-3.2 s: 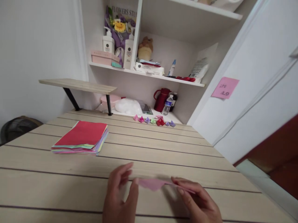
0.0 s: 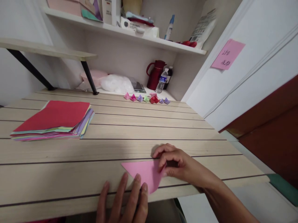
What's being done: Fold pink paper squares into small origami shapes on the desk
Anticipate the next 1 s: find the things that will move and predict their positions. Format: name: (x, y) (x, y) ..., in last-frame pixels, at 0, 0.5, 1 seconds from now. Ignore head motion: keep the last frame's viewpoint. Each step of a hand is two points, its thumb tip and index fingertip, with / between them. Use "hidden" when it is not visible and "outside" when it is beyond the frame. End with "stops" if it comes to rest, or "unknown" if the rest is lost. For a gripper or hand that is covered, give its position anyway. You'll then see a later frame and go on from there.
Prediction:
right hand: (159, 174)/(159, 172) (148, 163)/(158, 166) (148, 166)/(159, 165)

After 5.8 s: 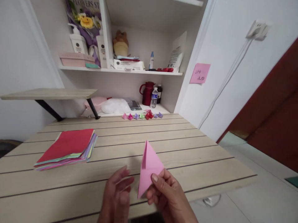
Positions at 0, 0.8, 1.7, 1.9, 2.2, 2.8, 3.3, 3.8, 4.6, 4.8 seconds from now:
pink folded origami paper: (149, 168) (148, 179) (155, 159) (153, 163) (150, 169) (148, 171) (150, 173) stops
left hand: (121, 186)/(122, 171) (144, 168)/(146, 181) (133, 162)/(140, 159) (149, 167)/(148, 169) (146, 166)/(144, 168) (145, 166)/(143, 175) (144, 162)/(152, 161) (145, 163)/(151, 167) (146, 164)/(148, 167) (145, 162)/(146, 168)
right hand: (153, 174)/(155, 183) (149, 186)/(151, 182) (153, 166)/(151, 164) (149, 169)/(148, 167) (158, 169)/(163, 177) unknown

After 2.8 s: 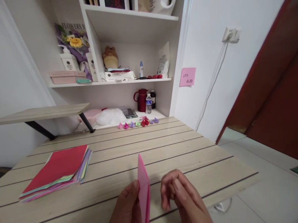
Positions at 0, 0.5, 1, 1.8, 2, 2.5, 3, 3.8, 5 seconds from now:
pink folded origami paper: (144, 188) (146, 190) (146, 192) (146, 191) (149, 190) (155, 189) (150, 195) (150, 206) (145, 212)
left hand: (140, 182)/(140, 192) (139, 178)/(148, 175) (140, 179)/(147, 182) (141, 180)/(144, 182) (140, 178)/(142, 184) (138, 179)/(140, 181) (142, 204)/(134, 184) (132, 209)/(143, 189) (128, 214)/(138, 190)

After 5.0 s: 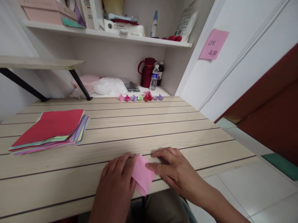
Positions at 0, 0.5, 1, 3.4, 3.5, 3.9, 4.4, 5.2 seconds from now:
pink folded origami paper: (143, 174) (144, 174) (134, 172) (136, 175) (137, 176) (143, 175) (139, 180) (136, 183)
left hand: (125, 173)/(137, 156) (136, 185)/(142, 171) (100, 196)/(115, 190) unknown
right hand: (158, 170)/(145, 166) (161, 167)/(150, 158) (146, 211)/(138, 173) (154, 203)/(144, 166) (154, 203)/(144, 165) (166, 202)/(152, 172) (150, 190)/(136, 167) (146, 184)/(136, 171)

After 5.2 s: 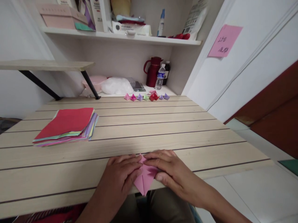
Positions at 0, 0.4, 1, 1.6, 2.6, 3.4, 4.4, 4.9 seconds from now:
left hand: (140, 169)/(146, 163) (141, 173)/(142, 163) (128, 168)/(126, 169) (129, 176)/(135, 162) (130, 173)/(129, 177) (131, 169)/(129, 176) (117, 180)/(126, 163) unknown
right hand: (153, 178)/(144, 166) (149, 169)/(148, 168) (150, 165)/(153, 170) (149, 172)/(152, 171) (151, 165)/(152, 170) (149, 164)/(153, 169) (147, 164)/(152, 162) (163, 170)/(155, 152)

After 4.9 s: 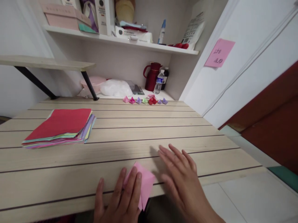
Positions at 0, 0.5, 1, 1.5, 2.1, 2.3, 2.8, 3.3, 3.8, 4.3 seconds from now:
right hand: (161, 176)/(154, 157) (156, 200)/(146, 177) (148, 209)/(139, 183) (150, 196)/(139, 183) (151, 187)/(142, 178) (153, 190)/(144, 180) (144, 176)/(145, 174) (142, 175)/(150, 172) (142, 176)/(148, 171) (150, 220)/(146, 179)

